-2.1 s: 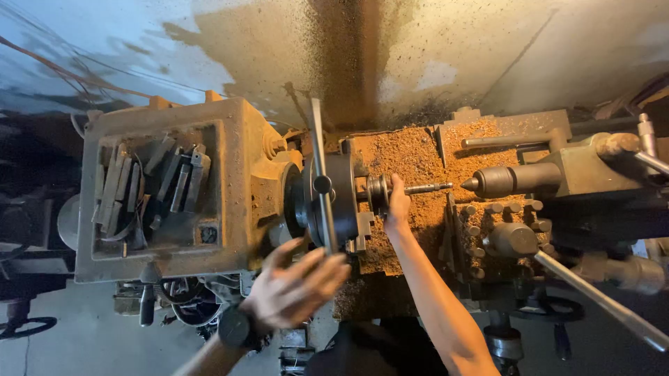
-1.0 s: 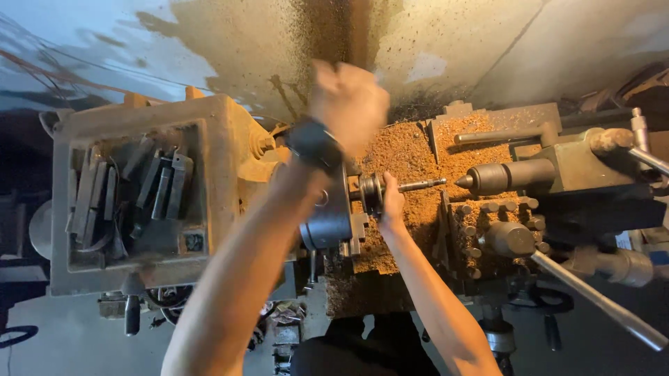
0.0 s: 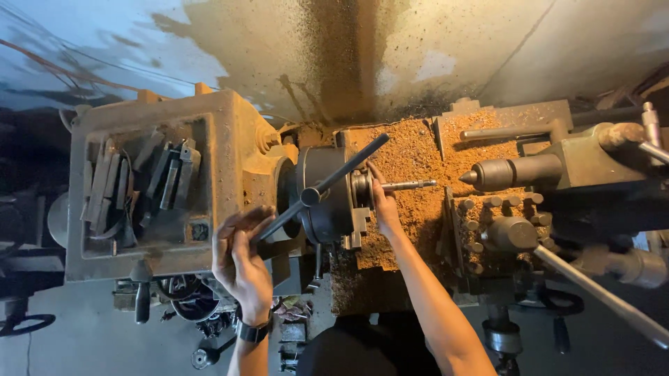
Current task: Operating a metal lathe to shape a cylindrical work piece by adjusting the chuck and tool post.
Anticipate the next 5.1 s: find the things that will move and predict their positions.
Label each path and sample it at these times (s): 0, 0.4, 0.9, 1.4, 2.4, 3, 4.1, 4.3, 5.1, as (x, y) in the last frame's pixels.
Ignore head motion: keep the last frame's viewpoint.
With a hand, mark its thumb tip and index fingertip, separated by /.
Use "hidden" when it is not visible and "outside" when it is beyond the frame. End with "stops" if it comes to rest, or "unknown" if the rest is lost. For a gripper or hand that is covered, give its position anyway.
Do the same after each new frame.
T-handle chuck key: (310, 196) (309, 194) (309, 196) (291, 212) (299, 188) (306, 184) (462, 328) (466, 325) (466, 318)
small black switch lever: hidden hidden hidden hidden hidden (217, 287) (246, 280) (243, 272) (247, 287)
left hand: (238, 232)/(241, 214) (246, 242)/(247, 221) (211, 180)/(233, 170) (378, 110)/(336, 99) (347, 292)/(332, 278) (312, 46)/(344, 58) (257, 286)/(242, 289) (255, 285)/(247, 288) (337, 315)/(330, 298)
right hand: (373, 179)/(369, 165) (376, 173)/(370, 189) (376, 175)/(372, 196) (374, 175)/(366, 192) (391, 187)/(382, 195) (293, 241)/(314, 180) (447, 324)/(443, 325) (452, 323)/(448, 323) (450, 314)/(445, 311)

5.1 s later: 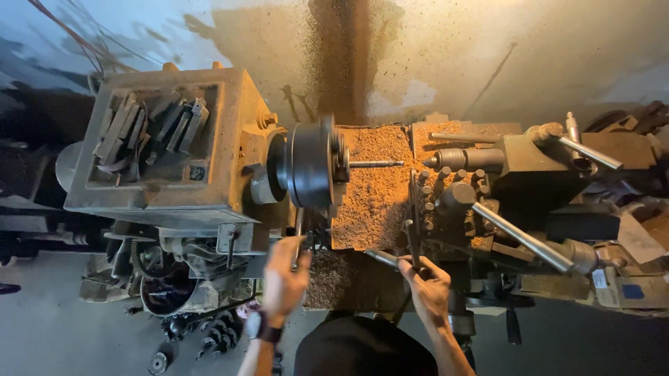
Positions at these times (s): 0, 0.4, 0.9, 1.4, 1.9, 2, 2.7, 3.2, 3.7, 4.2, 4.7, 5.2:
T-handle chuck key: (416, 267) (419, 268) (418, 267) (412, 290) (367, 179) (348, 156) (299, 86) (300, 98) (239, 290) hidden hidden hidden
round lathe chuck: (313, 165) (313, 165) (313, 165) (318, 163) (311, 148) (308, 147) (311, 151) stops
left hand: (306, 254)/(302, 238) (359, 246)/(358, 226) (350, 242)/(349, 225) (340, 122)/(333, 116) (337, 173)/(330, 169) (335, 177)/(329, 170) (276, 122)/(266, 77) (283, 106)/(265, 92) (247, 295)/(255, 281) (333, 240)/(330, 244) (319, 251)/(313, 252) (372, 288)/(374, 283)
right hand: (403, 263)/(400, 263) (407, 264)/(404, 262) (405, 262)/(402, 264) (400, 286)/(398, 286) (371, 189)/(357, 166) (350, 164)/(336, 144) (294, 95)/(308, 74) (300, 106)/(341, 114) (354, 304)/(355, 292) (340, 310)/(342, 303) (476, 295)/(487, 278) (506, 285)/(510, 290)

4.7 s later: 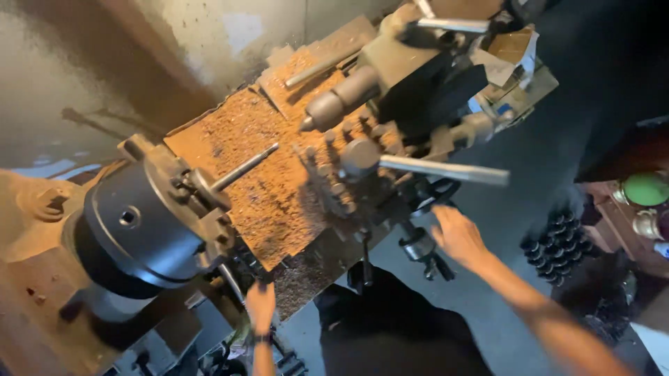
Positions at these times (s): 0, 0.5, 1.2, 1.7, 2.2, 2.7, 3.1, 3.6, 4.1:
round lathe chuck: (149, 221) (149, 221) (149, 221) (149, 221) (149, 221) (149, 221) (149, 221) (193, 210) (146, 221)
hollow brass cylinder: hidden hidden (330, 288) (327, 321) (339, 305) (344, 295) (345, 293) (393, 295) (352, 270)
left hand: (269, 279)/(263, 282) (344, 300)/(343, 290) (168, 357)/(174, 371) (188, 341)/(165, 364) (232, 341)/(212, 334) (283, 309)/(269, 293) (229, 298)/(230, 286) (162, 142)/(155, 149) (216, 227)/(188, 218)
right hand: (433, 229)/(434, 208) (443, 185)/(447, 186) (314, 307)/(313, 288) (311, 341)/(315, 332) (322, 323)/(323, 314) (326, 311)/(328, 299) (326, 308)/(330, 299) (380, 317)/(380, 305) (338, 285)/(342, 272)

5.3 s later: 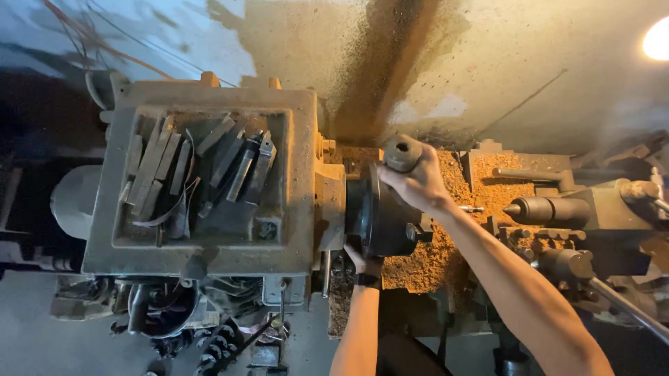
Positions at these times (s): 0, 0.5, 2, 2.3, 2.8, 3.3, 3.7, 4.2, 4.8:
round lathe chuck: (389, 212) (376, 200) (387, 203) (387, 203) (387, 203) (387, 203) (387, 203) (387, 203) (396, 204)
hollow brass cylinder: (401, 156) (460, 337) hidden hidden hidden hidden hidden hidden hidden
open-ended wrench: hidden hidden hidden hidden (344, 323) (392, 228) (359, 231) (366, 251) (522, 280)
left hand: (341, 235)/(362, 215) (347, 252)/(359, 248) (355, 293)/(352, 292) (343, 265)/(350, 270) (332, 350)/(338, 347) (370, 259)/(345, 241) (371, 248)/(352, 229) (363, 243)/(357, 233) (377, 219)/(363, 198)
right hand: (378, 170)/(381, 160) (443, 350)/(445, 331) outside outside/(454, 371) (386, 362)/(377, 329) (390, 215)/(385, 226) (347, 229)/(354, 225) (356, 264)/(358, 255) (516, 273)/(506, 270)

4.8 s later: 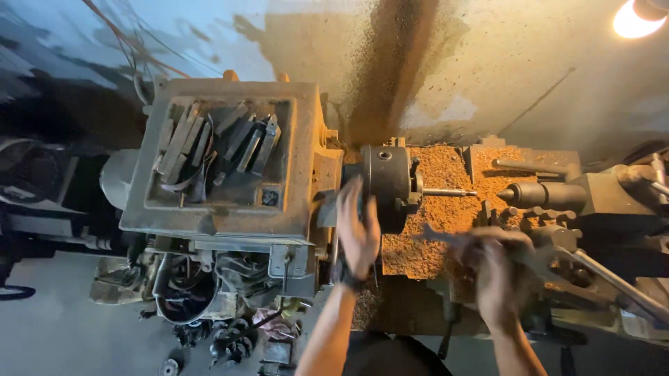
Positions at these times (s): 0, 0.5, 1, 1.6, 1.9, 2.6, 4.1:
round lathe chuck: (388, 188) (363, 180) (394, 189) (391, 196) (393, 191) (371, 191) (388, 197)
open-ended wrench: (497, 249) (499, 276) (500, 294) (378, 141) (382, 142) (538, 252) (369, 151)
left hand: (370, 200)/(357, 181) (357, 138)/(353, 139) (377, 168)/(369, 168) (377, 188)/(355, 170) (375, 188)/(361, 171) (412, 149)/(402, 151) (369, 179)/(356, 169)

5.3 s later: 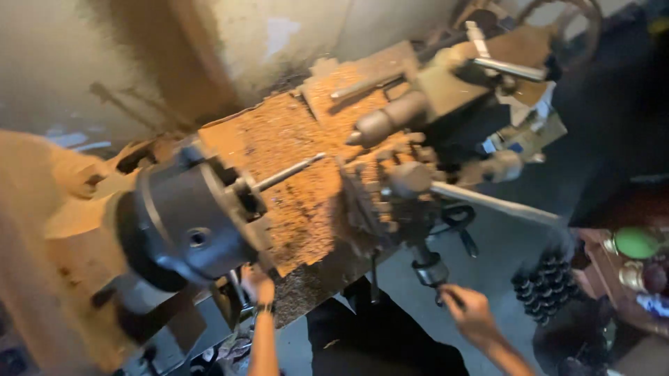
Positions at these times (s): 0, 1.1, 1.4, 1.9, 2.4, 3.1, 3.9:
hollow brass cylinder: hidden (443, 294) (364, 309) (346, 327) (347, 319) (353, 313) (347, 299)
small black switch lever: outside outside outside (143, 352) (136, 368) outside outside
left hand: (265, 269)/(261, 259) (301, 335)/(295, 323) (173, 356)/outside (154, 339)/(155, 360) (165, 368)/(139, 366) (300, 328)/(286, 310) (230, 259)/(186, 214)
right hand: (444, 296)/(441, 287) (436, 314)/(435, 295) (350, 333)/(345, 318) (331, 346)/(331, 330) (331, 337)/(329, 321) (337, 330)/(333, 313) (329, 312)/(332, 301)

